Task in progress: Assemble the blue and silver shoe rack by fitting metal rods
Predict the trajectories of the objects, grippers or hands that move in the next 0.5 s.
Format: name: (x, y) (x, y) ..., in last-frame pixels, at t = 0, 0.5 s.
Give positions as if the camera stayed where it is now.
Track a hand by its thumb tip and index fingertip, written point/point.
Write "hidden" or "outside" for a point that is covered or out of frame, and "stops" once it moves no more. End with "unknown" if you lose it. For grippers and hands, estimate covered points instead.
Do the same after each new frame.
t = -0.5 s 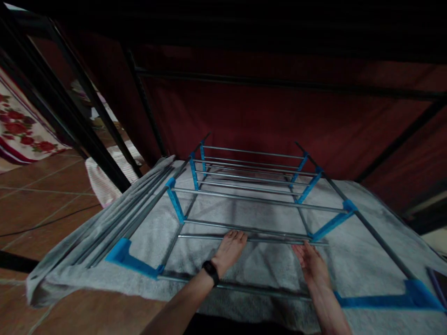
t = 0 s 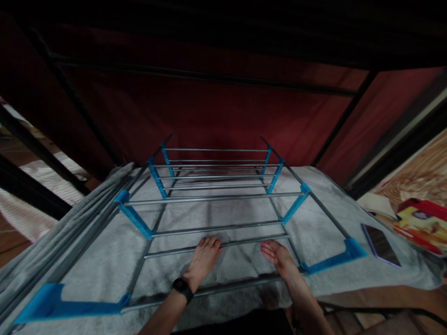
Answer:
left hand: (219, 249)/(221, 246) (213, 245)/(217, 237)

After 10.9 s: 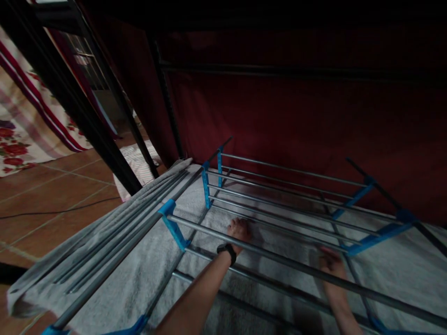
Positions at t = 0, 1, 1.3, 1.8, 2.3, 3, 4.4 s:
silver metal rod: (271, 227) (270, 227) (269, 227) (269, 225) (269, 225) (263, 221) (264, 221)
blue and silver shoe rack: (276, 231) (273, 228) (272, 229) (272, 229) (271, 233) (262, 235) (264, 236)
left hand: (249, 234)/(245, 225) (210, 210)/(206, 202) (208, 211)/(209, 206) (208, 209)/(210, 208) (210, 210)/(209, 207) (212, 209)/(208, 207) (213, 209)/(209, 206)
right hand: (312, 255)/(307, 248) (252, 224)/(247, 225) (252, 224)/(246, 223) (251, 222)/(247, 222) stops

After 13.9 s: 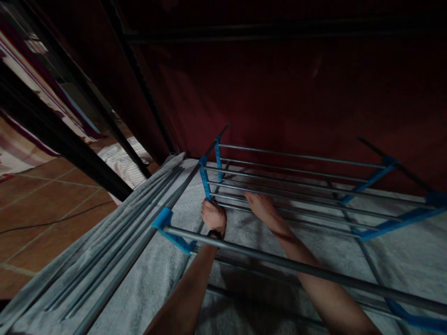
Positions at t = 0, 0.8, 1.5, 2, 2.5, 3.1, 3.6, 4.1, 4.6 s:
blue and silver shoe rack: (279, 231) (281, 226) (273, 222) (279, 222) (281, 222) (283, 221) stops
left hand: (212, 204)/(208, 201) (212, 203)/(208, 199) (213, 202)/(209, 198) (213, 205)/(206, 199) (218, 206)/(204, 200) (218, 211)/(206, 202) (221, 217)/(210, 207) (223, 223)/(220, 212) (224, 224)/(222, 211)
right hand: (247, 196)/(241, 193) (267, 242)/(264, 227) stops

